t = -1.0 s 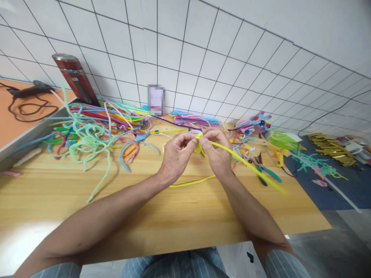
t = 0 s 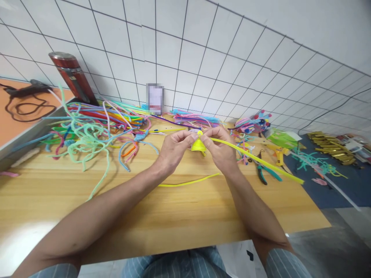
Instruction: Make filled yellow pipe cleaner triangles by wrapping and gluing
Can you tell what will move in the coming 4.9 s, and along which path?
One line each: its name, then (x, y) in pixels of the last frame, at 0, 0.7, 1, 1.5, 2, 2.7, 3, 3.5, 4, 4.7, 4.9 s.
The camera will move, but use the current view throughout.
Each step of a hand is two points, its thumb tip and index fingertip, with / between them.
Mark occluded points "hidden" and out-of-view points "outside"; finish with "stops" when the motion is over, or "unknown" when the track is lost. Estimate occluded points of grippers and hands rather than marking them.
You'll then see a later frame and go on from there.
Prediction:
yellow pipe cleaner triangle with tail: (199, 144) (199, 142) (200, 142) (202, 145) (202, 145) (197, 142) (201, 145) (200, 144) (202, 144) (204, 146) (205, 147)
left hand: (202, 134)/(196, 144) (202, 135)/(195, 139) (199, 133)/(196, 141) (204, 138)/(199, 144) (204, 137)/(198, 147) (198, 133)/(195, 143) (201, 136)/(196, 146) (202, 142)/(197, 144) (202, 138)/(197, 140) (204, 143)/(198, 143) (206, 146)/(199, 144)

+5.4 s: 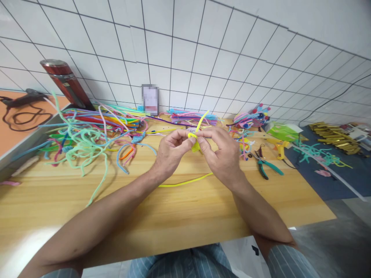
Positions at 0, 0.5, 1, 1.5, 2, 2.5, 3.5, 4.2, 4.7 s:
yellow pipe cleaner triangle with tail: (195, 142) (197, 141) (197, 141) (199, 142) (199, 145) (200, 145) (202, 137) (195, 141) (195, 140)
left hand: (200, 140)/(192, 139) (201, 140)/(196, 140) (200, 141)/(194, 136) (198, 139)/(194, 144) (205, 142)/(194, 146) (204, 144)/(193, 146) (202, 144)/(198, 146) (195, 136)/(191, 145) (194, 137)/(191, 139)
right hand: (200, 137)/(195, 138) (199, 137)/(194, 135) (199, 139)/(195, 138) (201, 136)/(198, 136) (200, 139)/(198, 141) (201, 140)/(199, 143) (202, 132)/(204, 135) (197, 136)/(199, 140) (197, 137)/(199, 141)

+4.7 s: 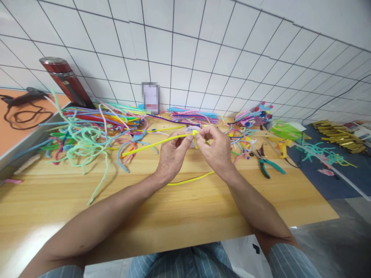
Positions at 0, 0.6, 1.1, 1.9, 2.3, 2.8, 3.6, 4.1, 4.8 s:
right hand: (197, 136)/(200, 140) (198, 135)/(200, 138) (193, 132)/(197, 138) (197, 137)/(196, 138) (197, 131)/(197, 138) (196, 130)/(199, 136) (197, 130)/(200, 137) (203, 131)/(203, 133) (201, 135)/(196, 134)

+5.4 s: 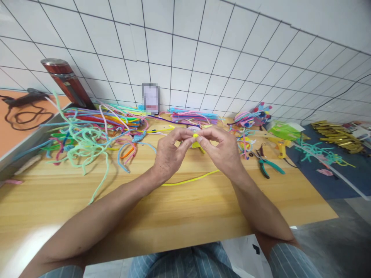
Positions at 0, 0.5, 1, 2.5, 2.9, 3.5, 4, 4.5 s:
left hand: (198, 137)/(193, 137) (199, 135)/(195, 137) (202, 137)/(193, 133) (195, 141)/(200, 142) (199, 137)/(191, 142) (197, 135)/(192, 142) (196, 133)/(191, 142) (192, 131)/(192, 140)
right hand: (198, 137)/(195, 138) (197, 133)/(197, 134) (197, 134)/(196, 136) (198, 137)/(202, 139) (194, 140)/(198, 142) (193, 138)/(197, 138) (189, 141)/(194, 136) (193, 134)/(198, 133)

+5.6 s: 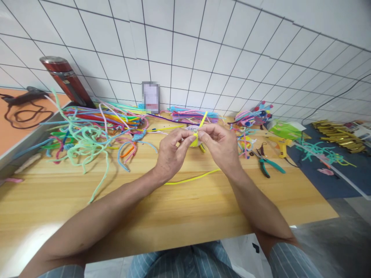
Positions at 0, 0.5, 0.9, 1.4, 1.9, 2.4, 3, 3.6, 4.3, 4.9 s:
yellow pipe cleaner triangle with tail: (196, 141) (198, 141) (199, 142) (195, 144) (195, 145) (194, 144) (197, 143) (195, 142) (189, 145) (191, 145)
left hand: (198, 136)/(196, 141) (195, 138)/(196, 140) (195, 138)/(196, 142) (202, 135)/(196, 143) (201, 137)/(191, 137) (200, 136)/(192, 136) (199, 134)/(194, 141) (193, 132)/(191, 145) (196, 133)/(189, 137) (198, 134)/(192, 141)
right hand: (198, 133)/(198, 134) (195, 132)/(197, 137) (196, 133)/(196, 136) (197, 133)/(197, 136) (196, 131)/(197, 136) (195, 134)/(194, 135) (195, 135)/(198, 136) (194, 135)/(200, 137) (193, 139)/(191, 137) (192, 138)/(195, 135)

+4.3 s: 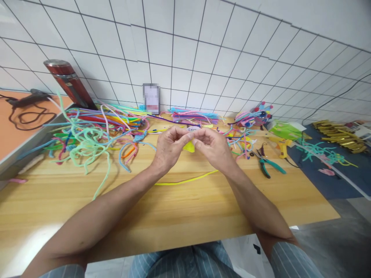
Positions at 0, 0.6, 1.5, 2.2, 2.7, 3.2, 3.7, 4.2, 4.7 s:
yellow pipe cleaner triangle with tail: (190, 145) (191, 146) (213, 170) (213, 168) (211, 171) (210, 168) (204, 156) stops
green-handled pliers: (267, 162) (267, 162) (267, 162) (267, 162) (265, 162) (293, 169) (222, 171) (217, 168) (218, 169)
left hand: (197, 133)/(189, 138) (198, 135)/(192, 142) (204, 165)/(205, 167) (203, 162)/(202, 165) (207, 168)/(200, 170) (207, 165)/(201, 168) (199, 157)/(196, 160) (203, 156)/(199, 159) (210, 161)/(200, 158)
right hand: (193, 139)/(191, 138) (192, 139)/(195, 136) (218, 163)/(215, 166) (229, 166)/(227, 162) (258, 167)/(270, 162) (299, 172)/(277, 164) (220, 180)/(222, 165) (216, 177)/(217, 163) (216, 178)/(217, 165)

